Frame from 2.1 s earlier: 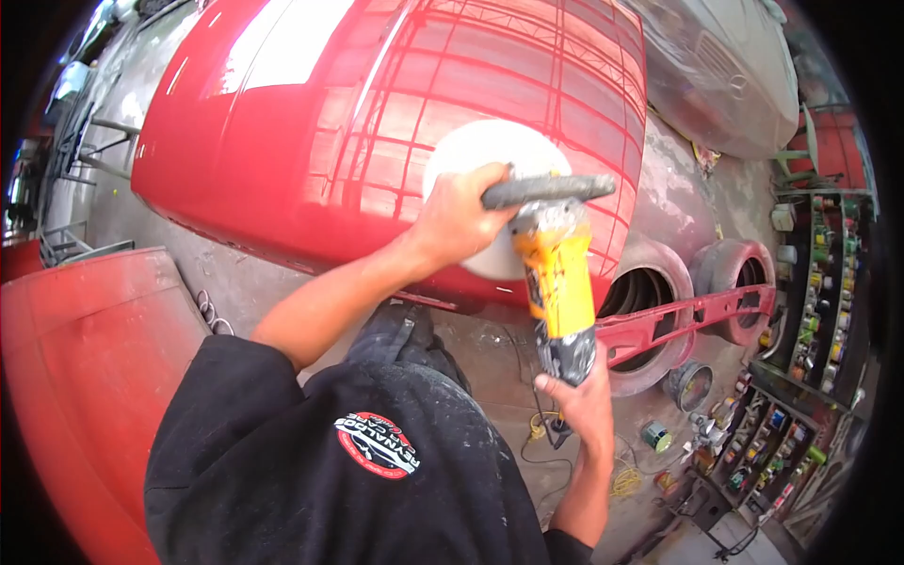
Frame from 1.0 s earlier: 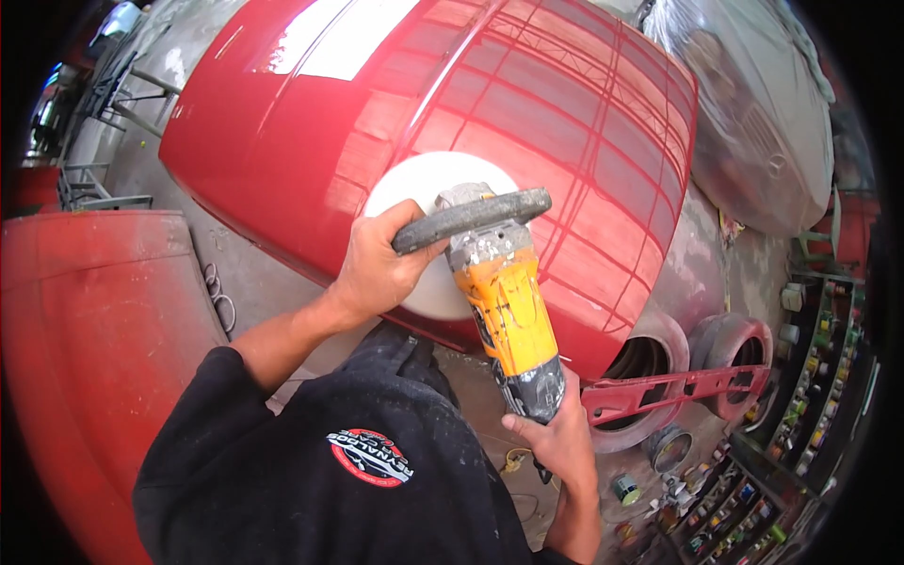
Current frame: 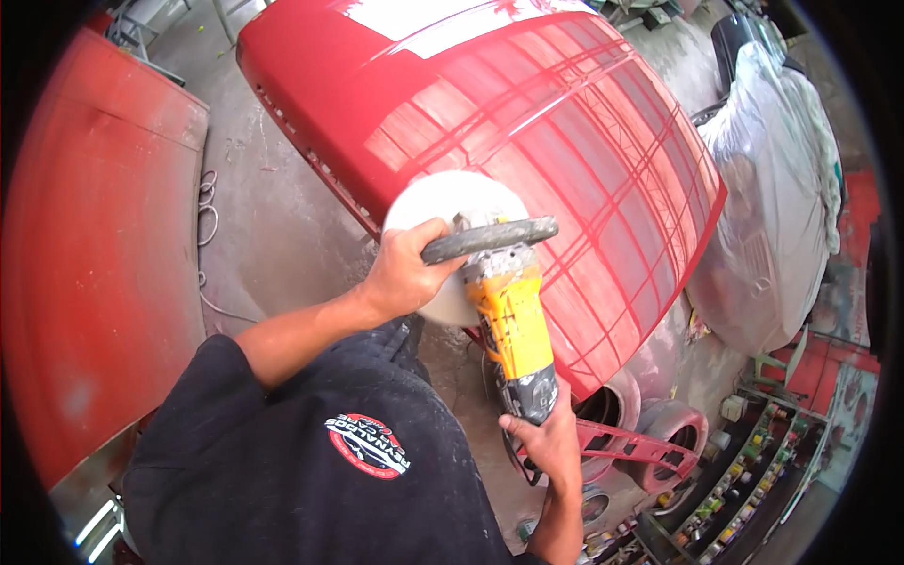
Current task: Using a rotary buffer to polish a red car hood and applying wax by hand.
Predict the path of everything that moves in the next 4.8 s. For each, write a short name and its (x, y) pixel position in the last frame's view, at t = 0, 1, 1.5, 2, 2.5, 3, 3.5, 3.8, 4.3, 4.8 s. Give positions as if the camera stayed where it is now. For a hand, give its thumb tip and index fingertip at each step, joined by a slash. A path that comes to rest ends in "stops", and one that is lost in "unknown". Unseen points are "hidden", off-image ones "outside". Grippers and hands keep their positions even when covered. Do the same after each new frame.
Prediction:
yellow rotary buffer with white pad: (501, 290) (483, 307) (505, 293) (562, 261) (490, 275) (449, 271) (366, 301) (321, 289) (317, 300) (387, 375)
left hand: (465, 252)/(445, 253) (462, 278)/(453, 271) (497, 254)/(489, 245) (567, 217)/(563, 209) (468, 238)/(459, 230) (422, 232)/(413, 230) (338, 278)/(324, 275) (298, 270)/(286, 269) (287, 290)/(277, 291) (378, 377)/(372, 365)
right hand: (501, 420)/(549, 370) (467, 422)/(508, 399) (489, 398)/(524, 376) (543, 345)/(565, 337) (469, 385)/(512, 356) (427, 385)/(479, 356) (356, 397)/(395, 365) (323, 384)/(355, 353) (343, 387)/(363, 350) (395, 444)/(408, 408)

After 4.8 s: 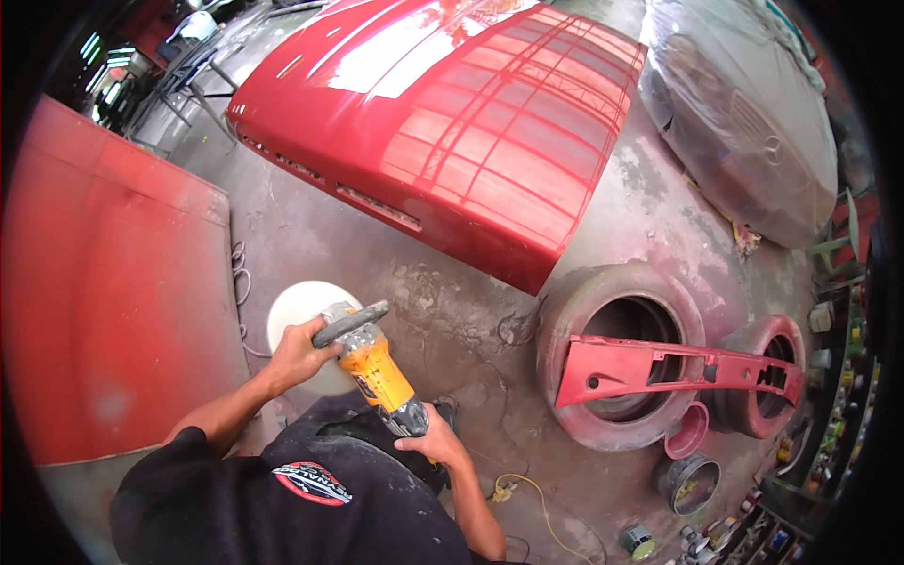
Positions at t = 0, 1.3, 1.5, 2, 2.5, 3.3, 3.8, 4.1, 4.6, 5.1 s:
yellow rotary buffer with white pad: (362, 356) (422, 347) (466, 329) (545, 312) (467, 250) (347, 196) (430, 242) (511, 276) (475, 240) (409, 216)
left hand: (337, 348)/(331, 337) (381, 349)/(363, 347) (426, 329)/(412, 319) (509, 277)/(502, 267) (412, 223)/(405, 221) (305, 184)/(288, 192) (401, 204)/(386, 199) (493, 239)/(496, 226) (450, 199)/(446, 190) (377, 180)/(363, 179)
right hand: (396, 446)/(412, 406) (447, 456)/(469, 396) (464, 453)/(506, 397) (486, 459)/(555, 428) (455, 414)/(530, 357) (365, 314)/(414, 261) (384, 361)/(442, 335) (427, 386)/(484, 379) (418, 352)/(479, 339) (374, 337)/(432, 307)

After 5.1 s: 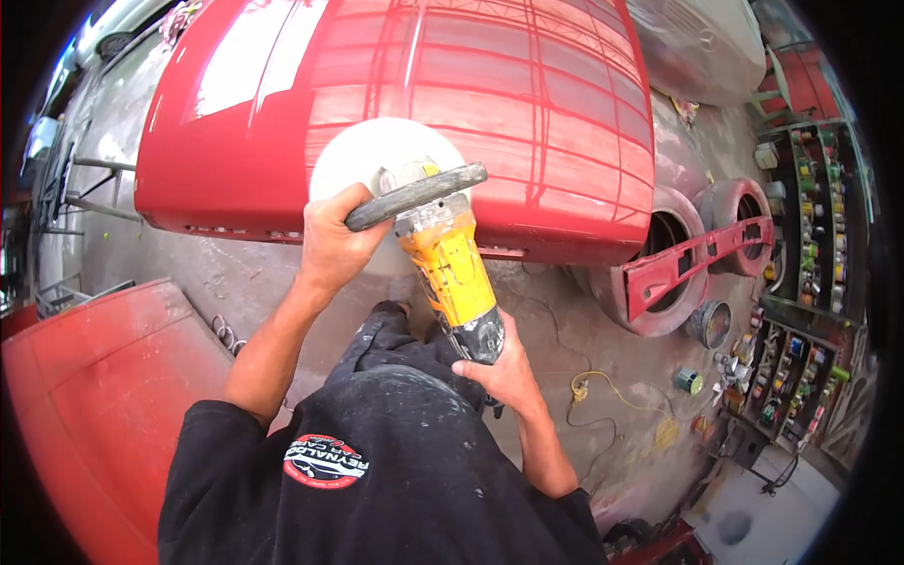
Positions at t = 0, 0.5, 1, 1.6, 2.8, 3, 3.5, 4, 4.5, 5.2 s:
yellow rotary buffer with white pad: (434, 233) (543, 275) (592, 289) (374, 217) (463, 210) (474, 183) (482, 104) (466, 166) (387, 261) (379, 219)
left hand: (383, 212)/(365, 219) (525, 244)/(518, 234) (594, 258)/(589, 246) (306, 203)/(286, 215) (397, 187)/(390, 175) (421, 147)/(409, 141) (437, 44)/(437, 27) (411, 135)/(405, 126) (313, 270)/(298, 272) (324, 190)/(307, 190)
right hand: (455, 367)/(488, 305) (501, 396)/(538, 358) (541, 398)/(573, 367) (431, 377)/(470, 295) (510, 401)/(550, 324) (511, 370)/(555, 300) (529, 255)/(551, 214) (507, 333)/(541, 265) (465, 410)/(497, 323) (382, 377)/(424, 318)

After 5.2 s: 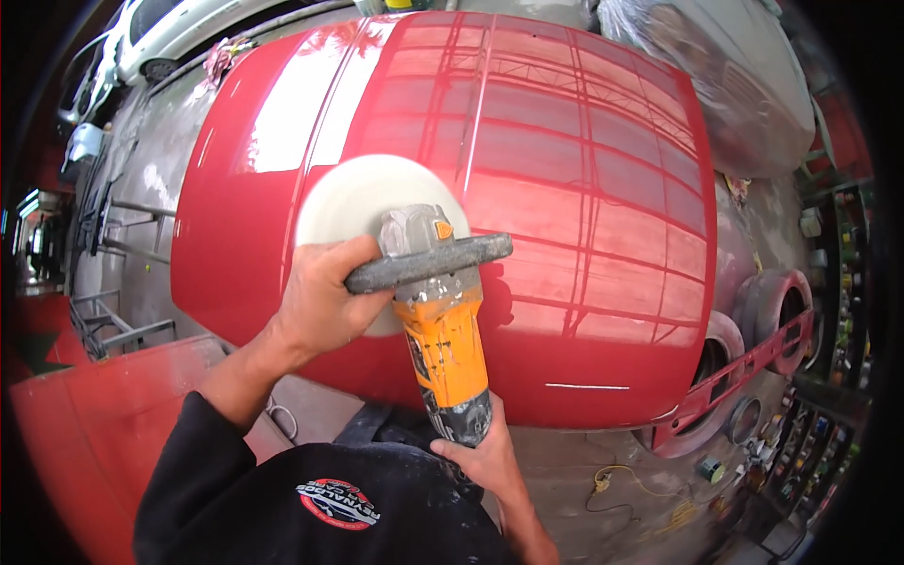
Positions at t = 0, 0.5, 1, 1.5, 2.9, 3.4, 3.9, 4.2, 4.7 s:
yellow rotary buffer with white pad: (435, 299) (440, 220) (424, 227) (421, 258) (470, 191) (482, 197) (467, 254) (471, 287) (469, 285)
left hand: (385, 277)/(368, 278) (403, 149)/(392, 142) (385, 160)/(373, 156) (374, 222)/(363, 217) (447, 95)/(446, 75) (456, 105)/(453, 85) (434, 205)/(424, 193) (430, 262)/(417, 247) (427, 247)/(419, 235)
right hand: (433, 443)/(473, 386) (439, 366)/(458, 325) (421, 367)/(448, 328) (419, 405)/(454, 351) (474, 323)/(490, 288) (482, 331)/(499, 297) (466, 397)/(493, 353) (472, 437)/(506, 383) (456, 435)/(496, 386)

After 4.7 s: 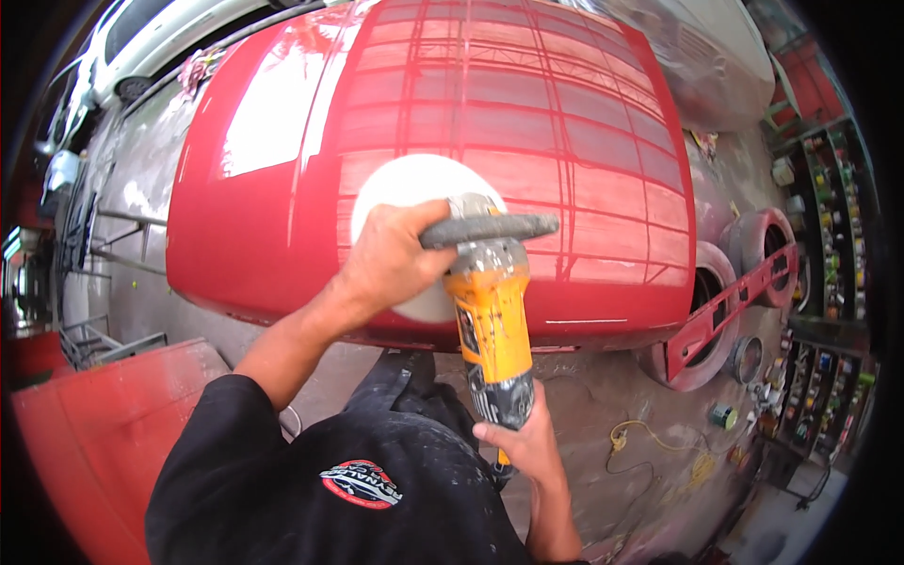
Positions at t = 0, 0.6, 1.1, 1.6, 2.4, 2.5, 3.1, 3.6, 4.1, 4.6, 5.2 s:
yellow rotary buffer with white pad: (484, 280) (581, 285) (572, 289) (493, 290) (598, 346) (565, 333) (510, 360) (627, 374) (615, 348) (573, 361) (645, 227)
left hand: (446, 244)/(437, 232) (581, 227)/(587, 215) (564, 239)/(570, 225) (460, 247)/(445, 248) (592, 312)/(597, 300) (548, 304)/(548, 293) (483, 335)/(475, 332) (639, 343)/(647, 334) (615, 318)/(621, 307) (559, 332)/(554, 325) (637, 175)/(637, 171)
right hand: (477, 427)/(511, 377) (524, 408)/(560, 379) (517, 414)/(557, 380) (468, 418)/(513, 371) (535, 444)/(569, 415) (512, 441)/(550, 408) (477, 465)/(518, 426) (549, 455)/(580, 437) (549, 452)/(582, 429) (541, 482)/(579, 449) (638, 356)/(663, 325)

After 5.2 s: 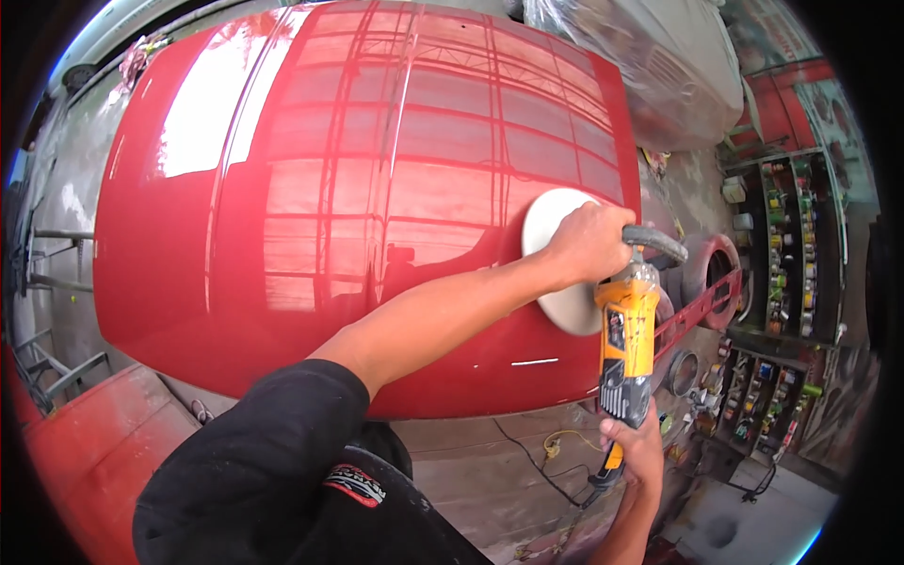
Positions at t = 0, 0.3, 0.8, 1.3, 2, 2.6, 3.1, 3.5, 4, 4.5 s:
yellow rotary buffer with white pad: (621, 299) (637, 244) (627, 257) (614, 406) (663, 305) (659, 181) (582, 188) (630, 327) (626, 383) (632, 269)
left hand: (623, 244)/(621, 238) (636, 183)/(633, 177) (628, 201)/(625, 191) (617, 380)/(622, 367) (665, 262)/(662, 255) (648, 127)/(649, 116) (581, 139)/(579, 127) (632, 300)/(636, 286) (627, 363)/(626, 351) (637, 229)/(634, 217)
right hand: (602, 428)/(626, 392) (630, 362)/(646, 332) (616, 376)/(634, 343) (584, 497)/(606, 468) (655, 416)/(669, 383) (675, 269)/(679, 252) (597, 287)/(608, 266) (616, 437)/(635, 400) (610, 481)/(631, 446) (635, 365)/(646, 337)

